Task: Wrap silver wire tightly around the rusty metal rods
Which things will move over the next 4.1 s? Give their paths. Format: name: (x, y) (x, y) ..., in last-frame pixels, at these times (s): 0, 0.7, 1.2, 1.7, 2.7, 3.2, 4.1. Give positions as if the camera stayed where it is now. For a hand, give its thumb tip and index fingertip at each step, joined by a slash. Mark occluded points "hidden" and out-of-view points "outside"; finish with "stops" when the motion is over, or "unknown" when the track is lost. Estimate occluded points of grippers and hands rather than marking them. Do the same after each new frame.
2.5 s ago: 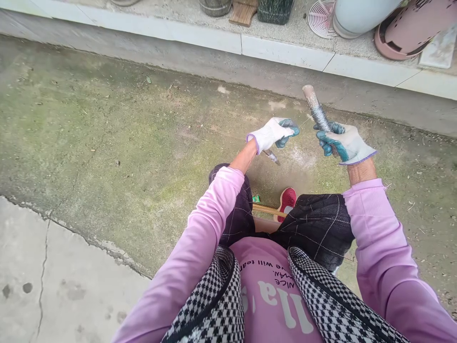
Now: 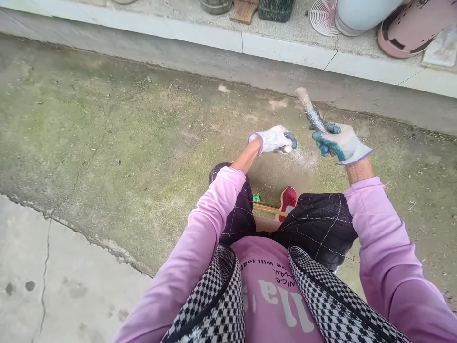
thick rod with large silver wire coil: (316, 120) (388, 82) (390, 95) (384, 105) (367, 109) (369, 114) (367, 117)
thin rod with small wire wrap: hidden (321, 103) (336, 81) (336, 75) (328, 77) (328, 78) (319, 81)
right hand: (303, 140)/(311, 133) (337, 124)/(327, 113) (341, 136)/(337, 139) (338, 146)/(338, 149) (317, 152)/(320, 151) (315, 152)/(326, 158) (325, 127)/(332, 152)

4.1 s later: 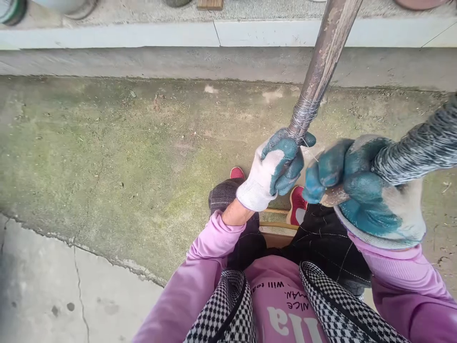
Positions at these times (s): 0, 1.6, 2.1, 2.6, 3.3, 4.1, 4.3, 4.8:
thick rod with large silver wire coil: (418, 154) hidden hidden outside (339, 91) (338, 93) (310, 136) (305, 143)
thin rod with small wire wrap: (318, 76) (333, 98) (353, 103) (337, 101) (271, 170) (278, 165) (278, 165) (270, 168)
left hand: (278, 127)/(296, 141) (290, 123)/(305, 165) (319, 149)/(309, 175) (310, 135)/(289, 120) (309, 134)/(313, 117) (303, 136)/(299, 135) (309, 128)/(301, 135) (294, 146)/(292, 147)

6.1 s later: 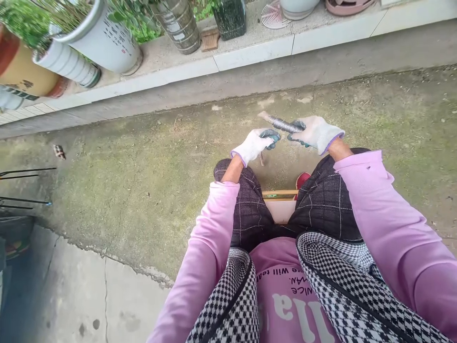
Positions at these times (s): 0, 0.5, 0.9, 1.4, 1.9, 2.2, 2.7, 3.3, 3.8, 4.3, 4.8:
thick rod with large silver wire coil: (285, 126) (282, 120) (280, 120) (281, 123) (280, 126) (282, 154) (286, 148) (285, 127) (281, 160) (287, 150) (282, 129)
thin rod with small wire wrap: (261, 159) (265, 153) (276, 160) (274, 169) (273, 156) (266, 163) (272, 163) (265, 156) (267, 159) (269, 163) (270, 166)
left hand: (276, 141)/(279, 138) (279, 136)/(278, 134) (281, 140)/(278, 137) (281, 143)/(279, 138) (277, 139)/(273, 137) (275, 152)/(273, 150) (271, 153)/(276, 150) (276, 143)/(278, 137) (275, 149)/(275, 147) (272, 150)/(277, 150) (279, 149)/(283, 147)
right hand: (291, 138)/(291, 136) (279, 141)/(289, 133) (276, 141)/(285, 134) (278, 141)/(286, 136) (275, 144)/(284, 141) (289, 168)/(293, 160) (298, 155)/(298, 153) (290, 137)/(293, 135) (289, 172)/(297, 162) (296, 154)/(299, 153) (286, 144)/(292, 141)

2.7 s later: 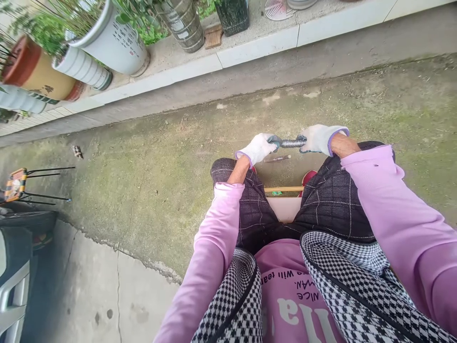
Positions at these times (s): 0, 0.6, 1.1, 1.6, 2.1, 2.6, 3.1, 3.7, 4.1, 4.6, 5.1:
thick rod with large silver wire coil: (291, 144) (290, 121) (285, 156) (292, 146) (286, 124) (286, 158) (291, 132) (288, 152) (294, 147) (288, 123) (289, 155)
thin rod with small wire wrap: (276, 159) (269, 152) (271, 155) (272, 159) (274, 162) hidden hidden hidden hidden (274, 158) (274, 166)
left hand: (275, 149)/(280, 146) (280, 139)/(282, 132) (279, 144)/(279, 143) (276, 146)/(281, 146) (284, 145)/(287, 142) (279, 152)/(278, 153) (282, 150)/(287, 146) (281, 149)/(280, 150) (279, 151)/(282, 152) (285, 147)/(288, 148) (277, 153)/(280, 155)
right hand: (303, 151)/(303, 149) (295, 132)/(298, 130) (293, 168)/(302, 158) (301, 150)/(305, 149) (290, 140)/(297, 136) (301, 163)/(304, 160) (300, 139)/(305, 139) (297, 163)/(303, 156) (304, 151)/(308, 149) (287, 141)/(295, 136) (299, 166)/(306, 157)

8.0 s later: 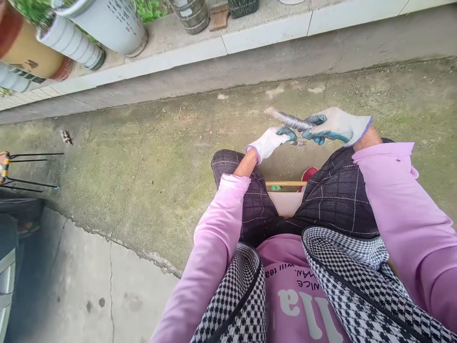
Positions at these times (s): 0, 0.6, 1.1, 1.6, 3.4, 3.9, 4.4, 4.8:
thick rod with large silver wire coil: (294, 122) (294, 153) (295, 121) (291, 119) (293, 126) (294, 142) (298, 137) (292, 121)
thin rod with small wire wrap: (298, 143) (287, 151) (277, 157) (285, 155) (269, 166) (282, 154) (279, 158) (277, 161)
left hand: (295, 140)/(292, 139) (289, 146)/(285, 147) (298, 134)/(290, 131) (299, 117)/(293, 110) (292, 141)/(291, 139) (284, 139)/(280, 138) (283, 138)/(283, 137) (289, 140)/(289, 137)
right hand: (293, 138)/(302, 134) (302, 159)/(306, 154) (301, 134)/(305, 134) (292, 138)/(299, 133) (304, 133)/(312, 133) (303, 146)/(307, 142) (302, 142)/(313, 138) (304, 128)/(310, 132)

